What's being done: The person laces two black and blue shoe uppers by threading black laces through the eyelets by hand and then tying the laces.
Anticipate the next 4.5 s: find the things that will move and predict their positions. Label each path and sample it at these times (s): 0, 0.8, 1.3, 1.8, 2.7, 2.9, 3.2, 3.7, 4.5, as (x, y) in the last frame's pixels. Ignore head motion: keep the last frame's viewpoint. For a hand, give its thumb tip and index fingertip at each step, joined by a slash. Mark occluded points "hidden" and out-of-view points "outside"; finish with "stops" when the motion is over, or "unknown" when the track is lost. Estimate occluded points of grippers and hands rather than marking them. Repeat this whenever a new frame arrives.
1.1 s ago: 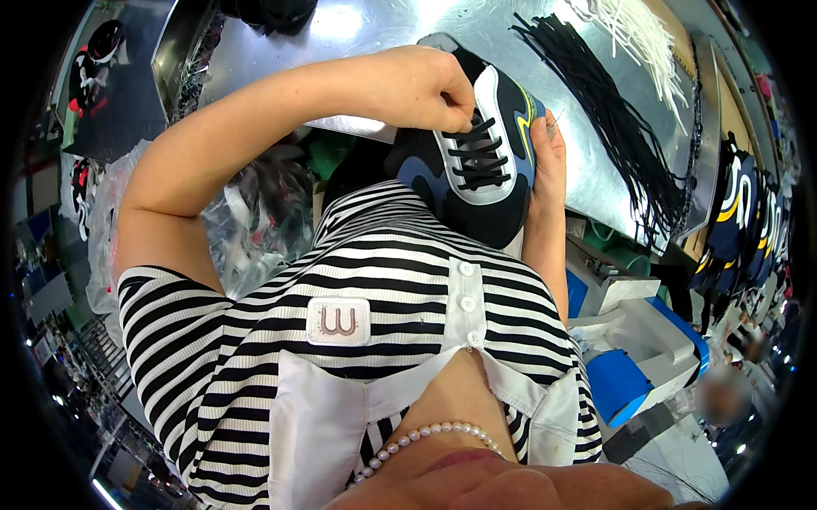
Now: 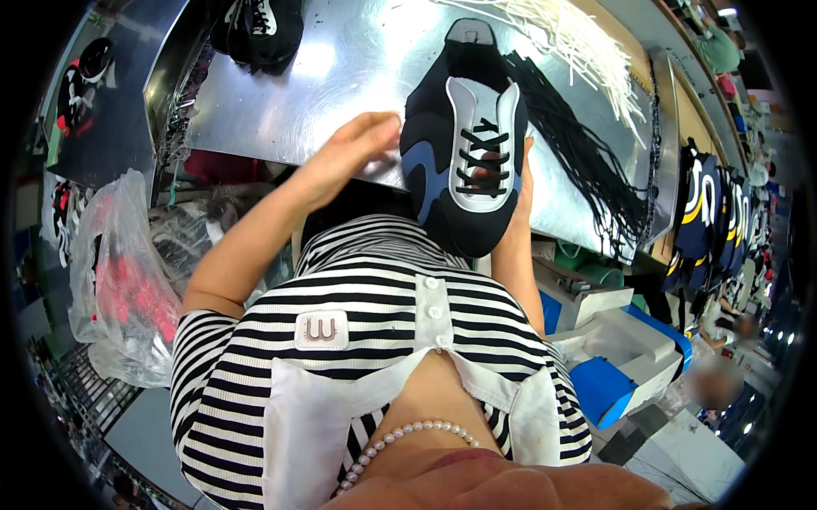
black and blue laced shoe upper: (470, 147) (453, 130) (448, 132) (437, 142) (436, 140) (432, 134) (387, 128) (263, 14) (330, 21)
left hand: (396, 123)/(410, 119) (418, 124)/(409, 99) (453, 130)/(445, 116) (443, 126)/(438, 116) (405, 113)/(419, 110) (391, 103)/(408, 93) (393, 97)/(406, 80) outside (481, 225)/(497, 214)
right hand: (536, 142)/(489, 129) (519, 123)/(492, 98) (514, 127)/(487, 103) (513, 123)/(480, 101) (532, 126)/(483, 111) (535, 121)/(494, 97) (481, 105)/(460, 97) (540, 209)/(537, 200) (590, 262)/(593, 260)

